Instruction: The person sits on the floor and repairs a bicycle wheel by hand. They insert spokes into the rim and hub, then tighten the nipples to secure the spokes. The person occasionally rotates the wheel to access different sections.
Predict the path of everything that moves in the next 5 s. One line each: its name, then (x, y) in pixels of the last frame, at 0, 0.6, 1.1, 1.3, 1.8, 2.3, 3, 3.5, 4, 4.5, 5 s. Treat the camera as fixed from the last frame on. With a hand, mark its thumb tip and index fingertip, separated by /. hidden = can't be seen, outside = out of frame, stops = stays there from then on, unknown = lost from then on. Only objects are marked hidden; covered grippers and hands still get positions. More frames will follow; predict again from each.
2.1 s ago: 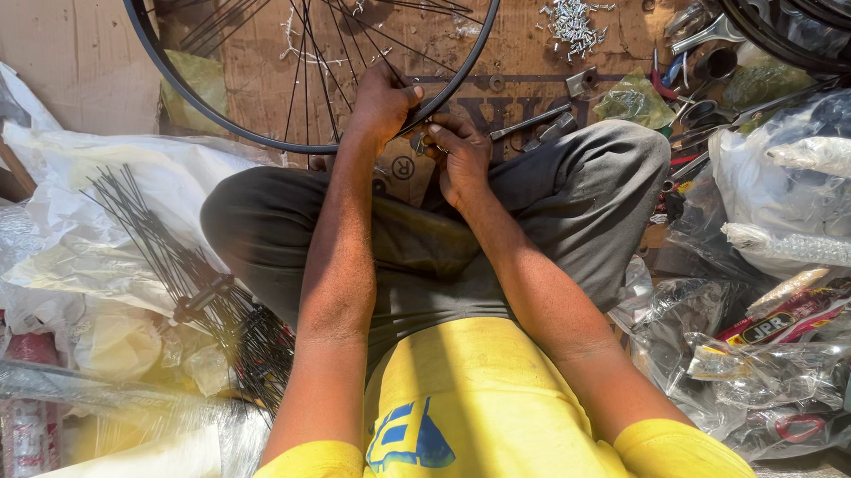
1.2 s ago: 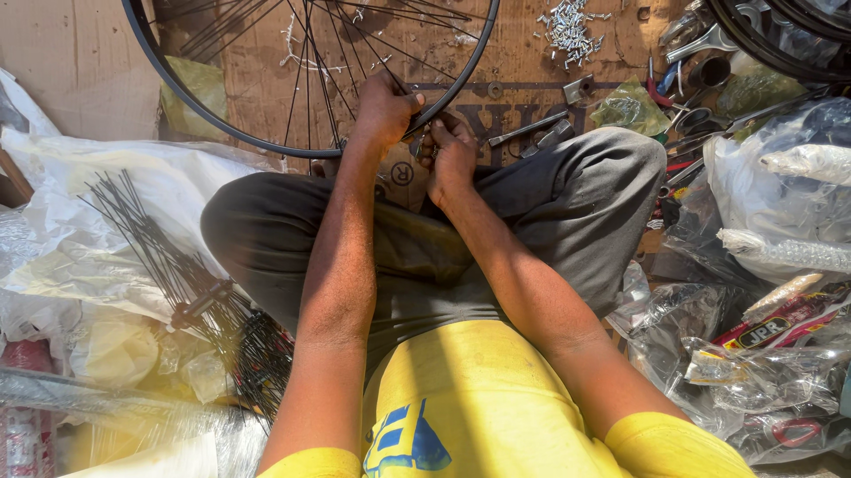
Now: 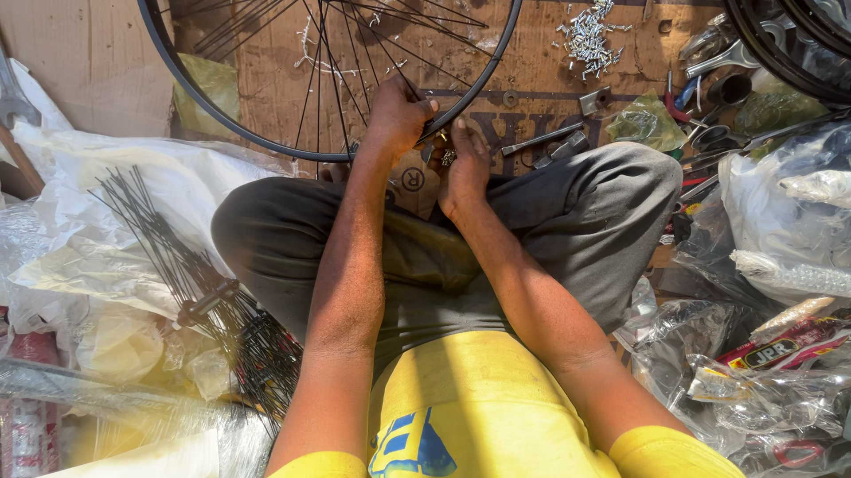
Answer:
black spoked bicycle wheel: (330, 36) (329, 34) (326, 39) (326, 36) (321, 39) (319, 39) (321, 42) (317, 41) stops
left hand: (434, 100)/(420, 101) (432, 104)/(418, 104) (389, 120)/(347, 79) (402, 115)/(393, 109) (430, 95)/(424, 105) (420, 106)/(418, 106) (427, 110)/(420, 113) (425, 110)/(414, 106) stops
right hand: (453, 124)/(449, 124) (444, 136)/(450, 124) (472, 134)/(472, 128) (459, 132)/(454, 129) (458, 126)/(455, 126) (457, 127)/(453, 128) (461, 124)/(457, 125) (439, 143)/(440, 137) (443, 134)/(448, 118) (446, 127)/(441, 117) (441, 133)/(440, 124)

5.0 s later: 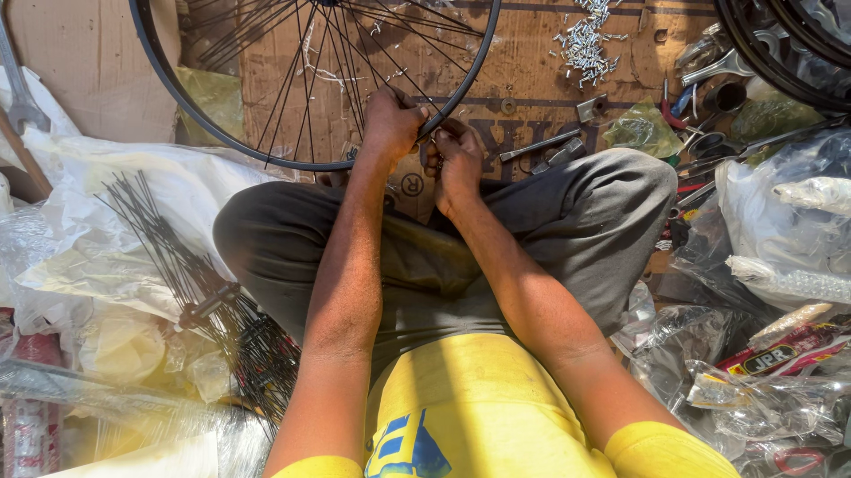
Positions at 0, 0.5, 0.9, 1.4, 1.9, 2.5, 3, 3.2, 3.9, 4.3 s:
black spoked bicycle wheel: (315, 40) (318, 35) (315, 36) (323, 24) (329, 3) (329, 4) (341, 21) (329, 30) (330, 30) (328, 39)
handful of silver spoke nipples: (436, 161) (438, 164) hidden hidden hidden hidden hidden (492, 116) (492, 132) (479, 135)
left hand: (427, 110)/(411, 109) (416, 116)/(411, 111) (379, 140)/(353, 118) (389, 69)/(393, 57) (282, 41)/(271, 19) (257, 11)/outside (388, 51)/(385, 49) (398, 81)/(398, 66) (430, 109)/(421, 112) (433, 118)/(423, 127)
right hand: (439, 134)/(437, 125) (438, 136)/(440, 122) (458, 117)/(451, 116) (403, 77)/(415, 54) (388, 5)/outside (447, 35)/(450, 28) (418, 133)/(426, 128) (478, 92)/(473, 86) (494, 109)/(494, 100) (479, 109)/(479, 105)

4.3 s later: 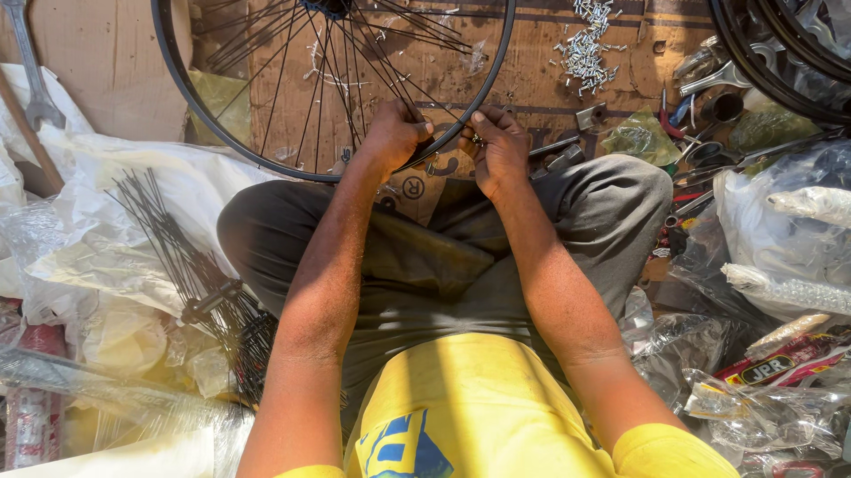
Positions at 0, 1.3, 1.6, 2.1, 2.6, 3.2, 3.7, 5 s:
black spoked bicycle wheel: (332, 45) (332, 45) (329, 37) (327, 37) (328, 35) (326, 42) (326, 41) (325, 24)
handful of silver spoke nipples: (477, 141) hidden (443, 161) (444, 161) (448, 162) (452, 163) hidden (439, 159)
left hand: (432, 123)/(423, 131) (435, 110)/(424, 111) stops
right hand: (477, 115)/(477, 112) (441, 141)/(443, 134) (444, 129)/(442, 125) (449, 134)/(444, 128) (448, 146)/(449, 135) (460, 135)/(455, 136) (441, 145)/(440, 138) (451, 127)/(442, 126)

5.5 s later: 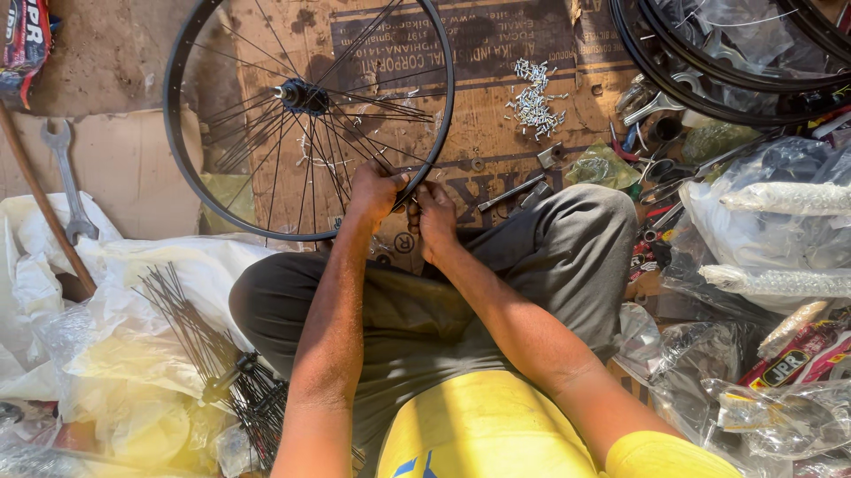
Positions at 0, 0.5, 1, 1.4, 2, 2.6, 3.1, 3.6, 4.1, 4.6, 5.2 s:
black spoked bicycle wheel: (308, 106) (317, 112) (310, 127) (316, 125) (321, 114) (319, 108) (319, 111) (307, 115) (310, 118) stops
handful of silver spoke nipples: (440, 201) (463, 191) (455, 198) (446, 205) hidden hidden hidden hidden hidden (422, 209) (419, 208)
left hand: (405, 174)/(397, 178) (364, 190)/(350, 184) (393, 189)/(389, 186) (404, 190)/(396, 186) (409, 192)/(402, 191) (407, 198)/(400, 194) (405, 193)/(397, 191) (400, 170)/(394, 177) stops
right hand: (419, 188)/(413, 189) (465, 177)/(468, 169) (448, 174)/(455, 168) (441, 181)/(442, 181) (442, 182)/(442, 179) (443, 180)/(443, 177) (442, 179)/(441, 175) (413, 201)/(414, 196) (416, 196)/(418, 191) (424, 186)/(425, 179) (418, 185)/(414, 182)

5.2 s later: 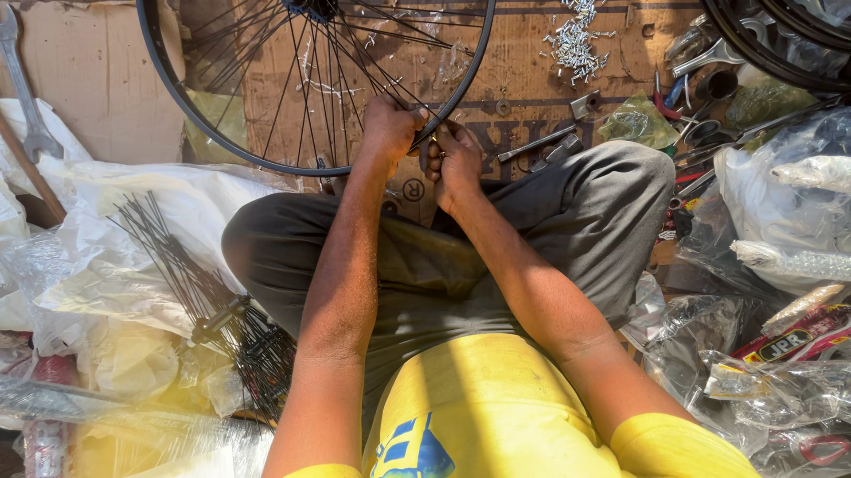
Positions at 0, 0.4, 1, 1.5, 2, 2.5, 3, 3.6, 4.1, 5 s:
handful of silver spoke nipples: (440, 154) hidden hidden hidden hidden hidden (482, 126) (473, 112) (481, 98) (485, 97)
left hand: (424, 111)/(418, 119) (424, 117)/(420, 121) (420, 122)/(416, 121) (387, 144)/(374, 142) (354, 83)/(339, 83) (381, 89)/(384, 77) (413, 121)/(408, 129) (414, 108)/(401, 110) (419, 102)/(407, 105) (426, 111)/(416, 116)
right hand: (441, 127)/(436, 123) (442, 132)/(435, 128) (436, 137)/(441, 120) (476, 111)/(467, 116) (362, 82)/(377, 65) (407, 130)/(409, 124) (490, 106)/(484, 90) (480, 82)/(477, 79) (489, 72)/(489, 65) (496, 71)/(496, 65)

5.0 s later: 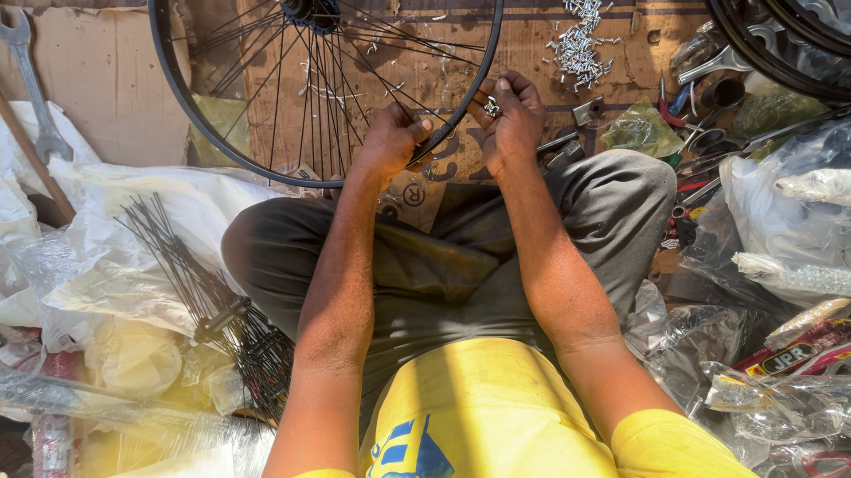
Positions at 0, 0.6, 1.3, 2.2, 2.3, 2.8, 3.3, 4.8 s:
black spoked bicycle wheel: (326, 45) (317, 47) (312, 54) (314, 57) (313, 57) (311, 52) (315, 63) (325, 71)
handful of silver spoke nipples: (491, 108) (464, 134) (436, 161) (440, 160) (440, 160) (439, 162) (485, 145) hidden
left hand: (431, 121)/(421, 126) (420, 112)/(412, 109) (418, 108)/(407, 109) (419, 114)/(410, 111) (420, 115)/(411, 110) (420, 113)/(410, 110) (372, 144)/(341, 114) (427, 126)/(416, 121)
right hand: (502, 82)/(502, 76) (441, 146)/(440, 140) (437, 135)/(433, 122) (451, 131)/(446, 125) (439, 139)/(447, 121) (447, 125)/(437, 132) (492, 130)/(496, 117) (437, 155)/(447, 147)

